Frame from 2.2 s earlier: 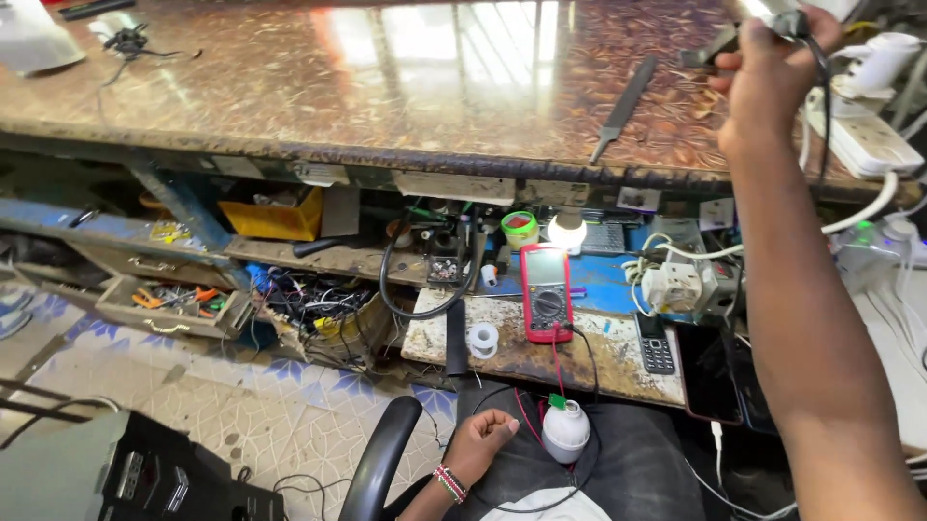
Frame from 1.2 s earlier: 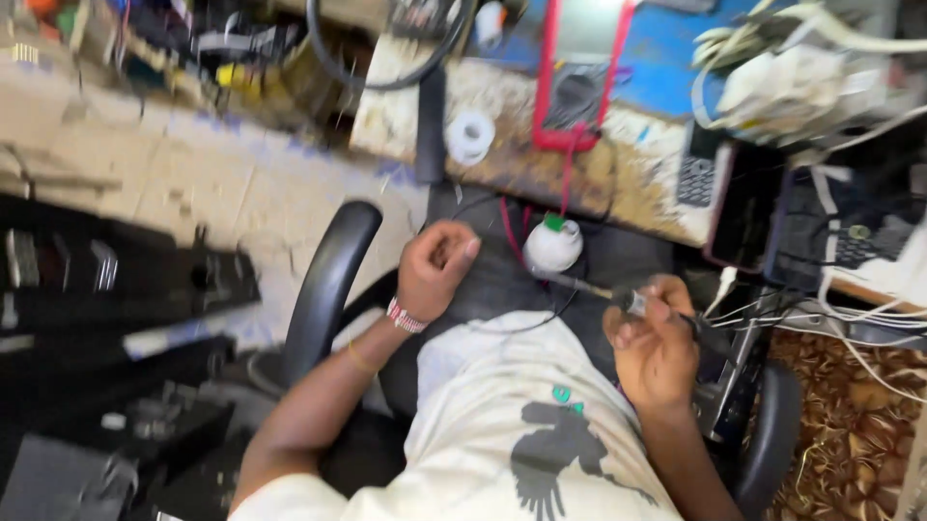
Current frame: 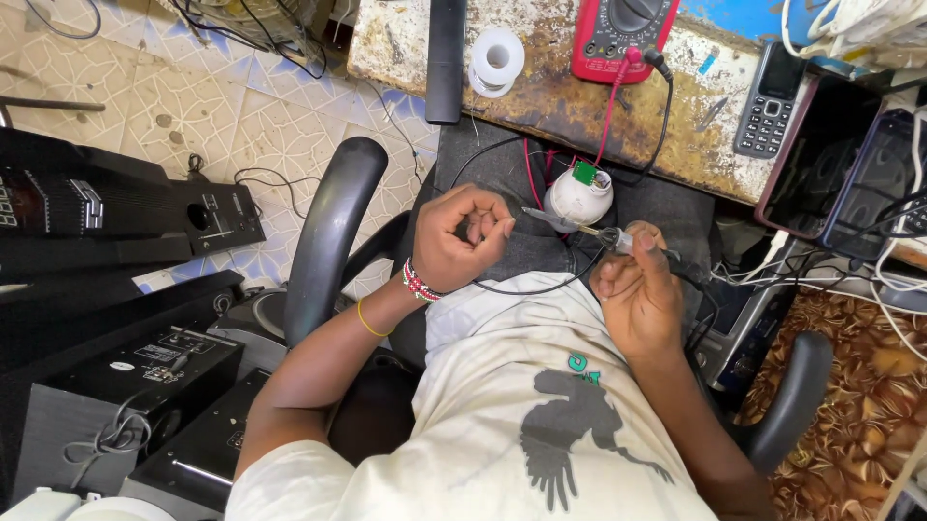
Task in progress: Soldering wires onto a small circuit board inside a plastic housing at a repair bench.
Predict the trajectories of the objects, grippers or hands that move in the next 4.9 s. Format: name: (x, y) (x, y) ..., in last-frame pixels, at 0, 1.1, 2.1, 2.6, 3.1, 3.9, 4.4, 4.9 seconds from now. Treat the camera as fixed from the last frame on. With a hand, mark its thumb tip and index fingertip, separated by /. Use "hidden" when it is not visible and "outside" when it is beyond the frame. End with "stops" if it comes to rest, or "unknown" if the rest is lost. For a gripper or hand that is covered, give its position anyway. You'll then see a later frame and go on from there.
soldering iron: (610, 237) (609, 236) (567, 224) (590, 234) (678, 226) (683, 233) (742, 278) (641, 210)
small green circuit board: (584, 172) (584, 172) (584, 172) (584, 172) (579, 172) (579, 196) stops
thin black wire: hidden hidden (525, 247) (540, 247) (544, 223) (549, 192) stops
left hand: (510, 220)/(504, 221) (513, 223)/(507, 223) (525, 242)/(520, 240) (533, 242)/(530, 237) (560, 172)/(556, 179) (562, 190)/(556, 189) stops
right hand: (648, 237)/(630, 231) (644, 229)/(619, 231) (543, 253)/(541, 253) (555, 257)/(561, 259) (632, 258)/(650, 241) (655, 273)/(653, 249) (725, 311)/(690, 312) (591, 232)/(593, 236)

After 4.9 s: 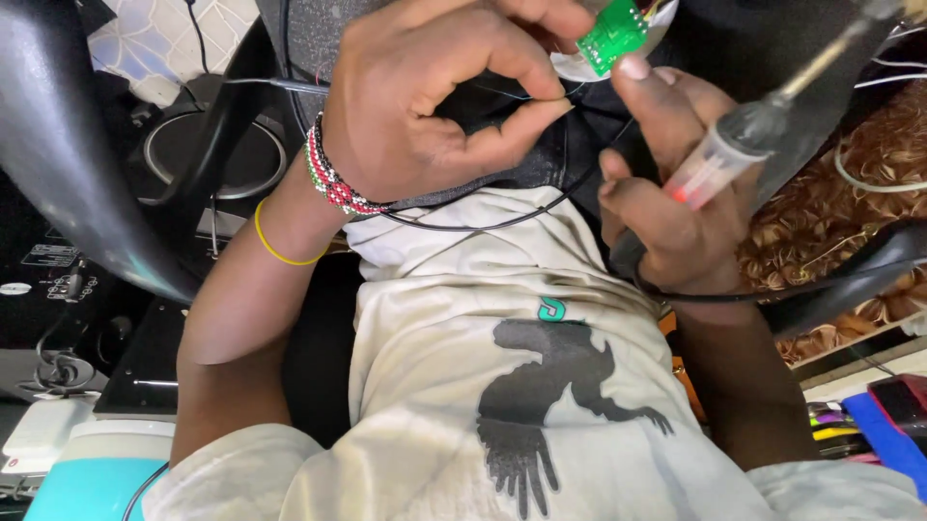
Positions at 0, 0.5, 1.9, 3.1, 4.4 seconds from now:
soldering iron: (753, 127) (739, 111) hidden (825, 154) (816, 138)
left hand: (569, 93)/(549, 90) (571, 84)/(557, 96) (572, 68)/(564, 85) (577, 77)/(570, 94) (573, 74)/(569, 94)
right hand: (617, 169)/(620, 175) (614, 156)/(612, 163) outside/(858, 267) (911, 213)/(810, 189) (901, 199)/(795, 181)

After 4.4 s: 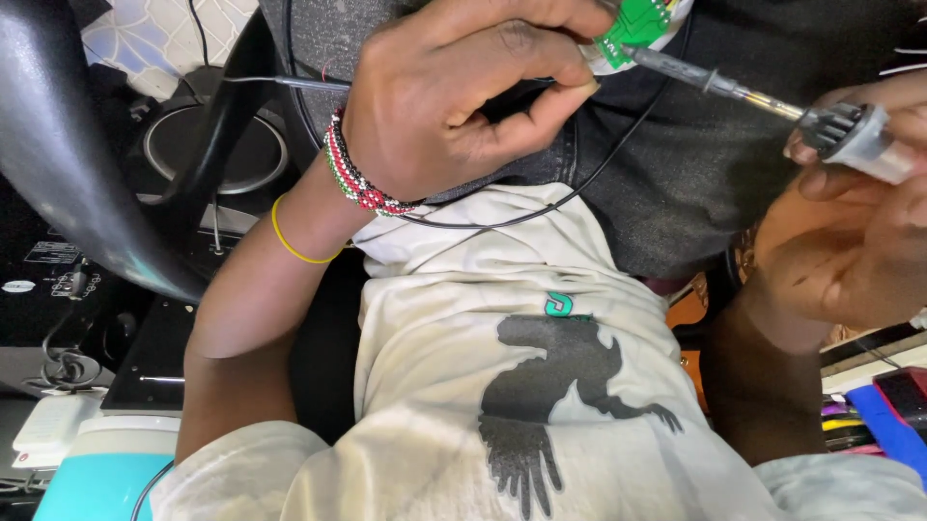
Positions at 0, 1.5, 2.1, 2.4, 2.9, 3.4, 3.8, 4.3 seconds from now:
soldering iron: (836, 130) (820, 150) (819, 151) (822, 153) (814, 151) (831, 156) (834, 160) (834, 165)
right hand: (925, 194)/(812, 174) (913, 221)/(870, 170) (912, 221)/(880, 159) (919, 218)/(872, 161) (908, 230)/(858, 204) (917, 229)/(870, 162) (919, 233)/(804, 205) (923, 233)/(797, 217)

